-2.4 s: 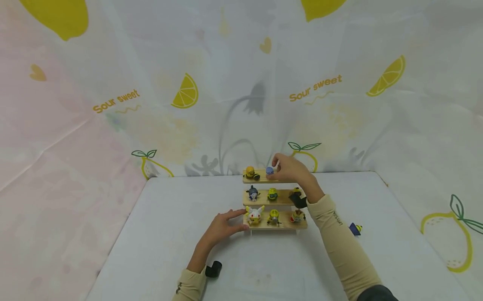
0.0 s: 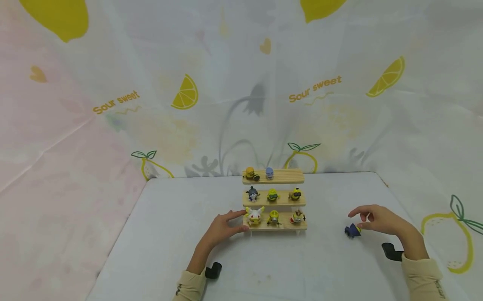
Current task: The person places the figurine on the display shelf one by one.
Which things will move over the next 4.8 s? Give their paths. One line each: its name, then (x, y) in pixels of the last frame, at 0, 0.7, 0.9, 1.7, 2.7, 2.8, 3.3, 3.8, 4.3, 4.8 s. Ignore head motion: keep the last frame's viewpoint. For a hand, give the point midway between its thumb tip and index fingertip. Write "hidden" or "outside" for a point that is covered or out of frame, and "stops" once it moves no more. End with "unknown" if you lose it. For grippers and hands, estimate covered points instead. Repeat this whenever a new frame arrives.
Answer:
yellow minion figurine with dark purple cape: (352, 231) (353, 231) (353, 231) (351, 226) (350, 203) (349, 198) (335, 178) (316, 166) (302, 164) (296, 170)
right hand: (351, 224) (358, 231) (358, 232) (361, 230) (354, 200) (353, 195) (340, 174) (318, 161) (302, 158) (295, 164)

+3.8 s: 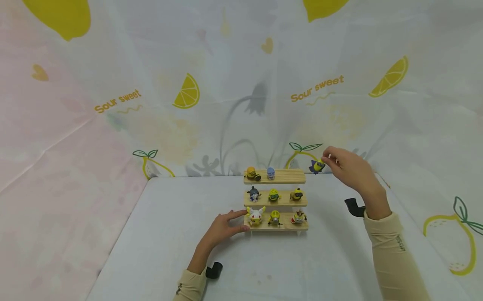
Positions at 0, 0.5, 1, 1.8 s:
yellow minion figurine with dark purple cape: (318, 166) (303, 164) (297, 170) (296, 172)
right hand: (319, 161) (304, 158) (296, 164) (294, 167)

